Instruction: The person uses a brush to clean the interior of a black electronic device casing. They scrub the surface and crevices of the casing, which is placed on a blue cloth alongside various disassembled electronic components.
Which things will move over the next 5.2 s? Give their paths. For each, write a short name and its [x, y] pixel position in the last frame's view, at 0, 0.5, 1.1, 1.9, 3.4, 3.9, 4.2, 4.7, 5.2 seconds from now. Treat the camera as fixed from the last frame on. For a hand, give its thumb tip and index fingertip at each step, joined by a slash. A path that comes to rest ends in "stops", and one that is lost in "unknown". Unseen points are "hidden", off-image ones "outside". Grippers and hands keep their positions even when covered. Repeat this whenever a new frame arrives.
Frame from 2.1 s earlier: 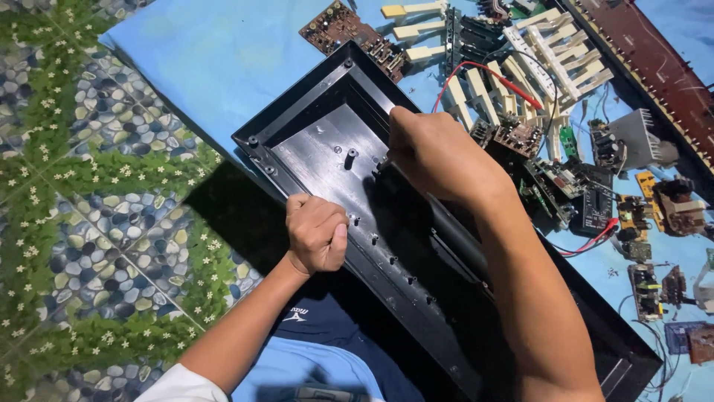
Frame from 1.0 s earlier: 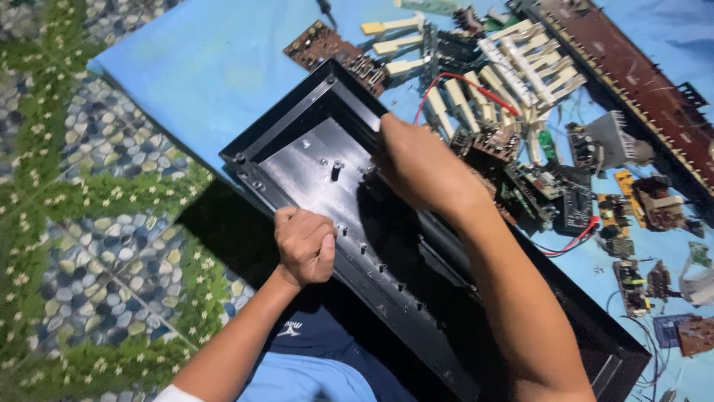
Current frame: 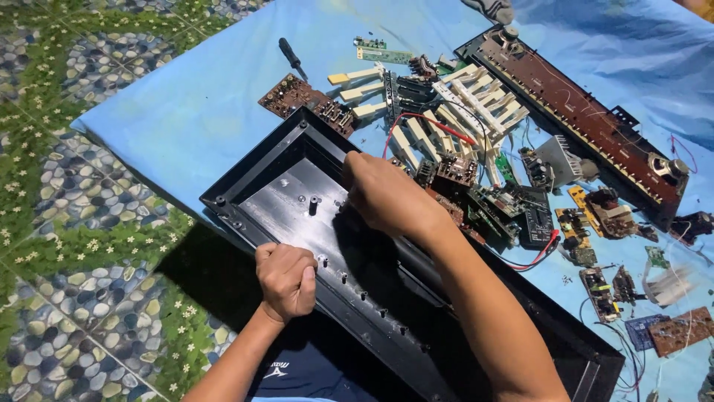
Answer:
screwdriver with metal-capped handle: hidden hidden hidden hidden hidden hidden [405, 204] [392, 205] [390, 209]
right hand: [355, 195]/[360, 175] [349, 185]/[364, 171] [350, 201]/[354, 178] [354, 191]/[359, 170] [358, 197]/[355, 171] [352, 193]/[347, 178] [347, 205]/[343, 206] [337, 209]/[340, 207] [336, 209]/[340, 207]

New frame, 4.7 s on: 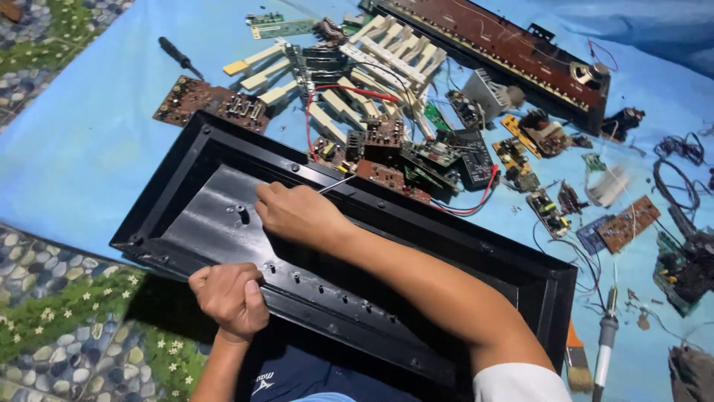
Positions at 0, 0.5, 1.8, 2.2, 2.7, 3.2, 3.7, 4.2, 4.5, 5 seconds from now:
black plastic keyboard casing: [340, 259] [341, 261] [343, 260] [347, 263] [347, 264] [346, 269] [342, 267] [346, 271] stops
screwdriver with metal-capped handle: [328, 188] [328, 192] hidden [537, 208] hidden hidden hidden hidden hidden hidden
left hand: [253, 280]/[265, 282] [253, 280]/[266, 282] [260, 281]/[273, 283] [264, 282]/[275, 283] [264, 282]/[277, 285] [260, 281]/[270, 283] [258, 285]/[266, 289] [259, 287]/[268, 291] [256, 293]/[266, 293] [257, 294]/[266, 296]
right hand: [271, 208]/[273, 205] [271, 208]/[275, 205] [522, 181]/[529, 190] [531, 214]/[530, 213] [547, 157]/[545, 151] [359, 108]/[358, 116] [289, 168]/[286, 142] [287, 181]/[283, 156] [282, 180]/[282, 159] [286, 181]/[287, 162]

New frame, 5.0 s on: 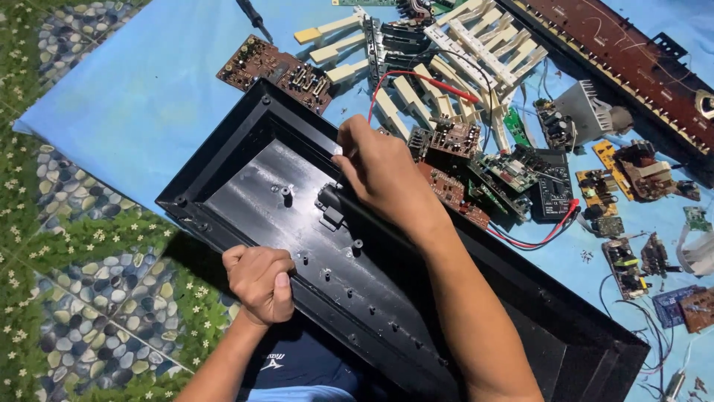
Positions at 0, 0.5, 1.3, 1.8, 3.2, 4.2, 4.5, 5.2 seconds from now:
black plastic keyboard casing: [384, 274] [383, 273] [382, 271] [384, 258] [384, 257] [380, 263] [380, 262] [381, 269]
left hand: [288, 276]/[296, 276] [287, 277]/[296, 275] [287, 273]/[297, 272] [288, 262]/[301, 259] [290, 262]/[303, 260] [291, 268]/[300, 268] [291, 268]/[301, 265] [288, 274]/[299, 272]
right hand: [338, 159]/[343, 139] [333, 162]/[339, 144] [340, 156]/[357, 143] [292, 144]/[313, 142] [337, 103]/[337, 127] [337, 133]/[356, 123] [349, 146]/[353, 127] [349, 152]/[349, 135]

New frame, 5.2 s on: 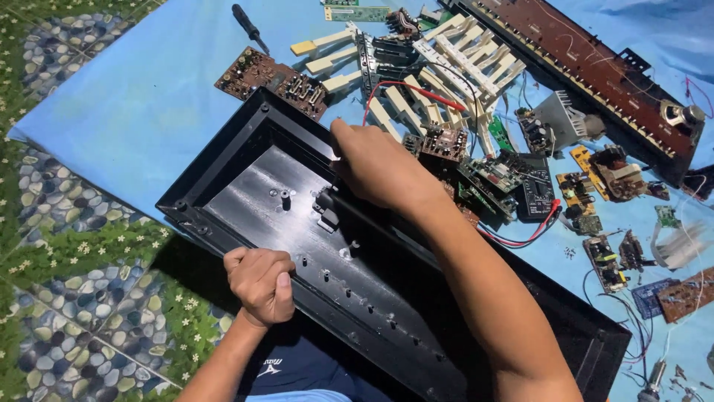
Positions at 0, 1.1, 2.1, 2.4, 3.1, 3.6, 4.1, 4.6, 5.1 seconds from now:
right hand: [346, 162]/[346, 147] [336, 166]/[338, 153] [345, 158]/[345, 145] [337, 147]/[360, 135] [342, 165]/[338, 150] [344, 161]/[339, 147] [359, 183]/[338, 143] [335, 150]/[354, 131] [351, 162]/[345, 141]

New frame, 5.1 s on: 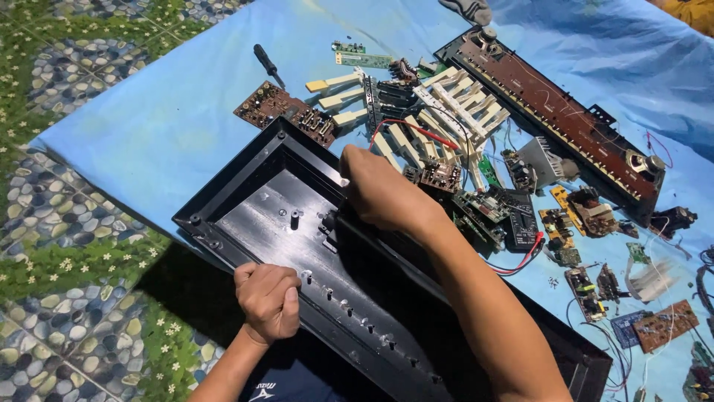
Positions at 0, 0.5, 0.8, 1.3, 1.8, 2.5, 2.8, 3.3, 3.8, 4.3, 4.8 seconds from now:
right hand: [355, 194]/[352, 175] [360, 216]/[346, 177] [349, 182]/[356, 177] [363, 215]/[346, 174] [336, 186]/[358, 171] [338, 196]/[354, 173] [355, 203]/[346, 177] [340, 188]/[359, 174] [348, 194]/[349, 174] [338, 191]/[349, 184] [347, 156]/[355, 160]

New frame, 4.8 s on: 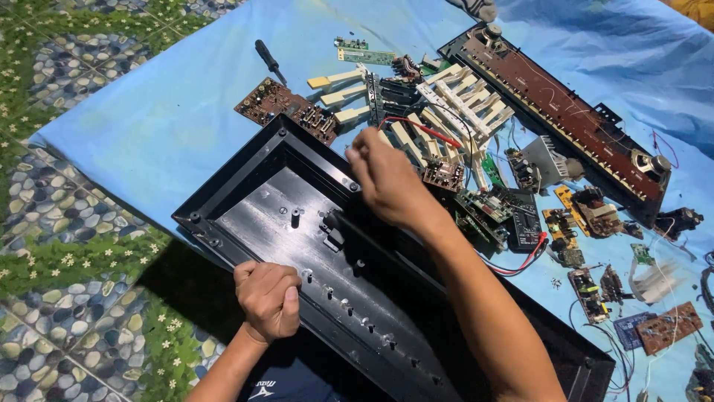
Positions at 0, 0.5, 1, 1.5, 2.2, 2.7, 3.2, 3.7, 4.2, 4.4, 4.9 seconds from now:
black plastic keyboard casing: [376, 286] [376, 285] [375, 286] [375, 299] [387, 293] [388, 297] [386, 295] [390, 289] stops
long black battery compartment cover: [395, 264] [395, 264] [395, 264] [395, 264] [395, 264] [395, 264] [406, 272] [417, 259] [454, 305] [412, 354] [351, 343]
screwdriver with metal-capped handle: hidden hidden hidden [521, 208] [590, 295] [541, 315] [487, 329] [520, 321] outside outside outside
left hand: [294, 287]/[304, 288] [295, 288]/[303, 287] [294, 289]/[303, 288] [304, 293]/[313, 297] [312, 293]/[320, 298] [313, 294]/[320, 300] [318, 296]/[320, 299] [315, 290]/[321, 292] [319, 297]/[326, 297] [369, 357]/[369, 326] [340, 320]/[366, 327]
right hand: [349, 154]/[357, 158] [340, 203]/[331, 199] [342, 206]/[339, 204] [528, 221]/[515, 204] [584, 309]/[576, 294] [515, 317]/[513, 300] [473, 331]/[476, 308] [493, 319]/[494, 299] outside/[546, 386] outside outside

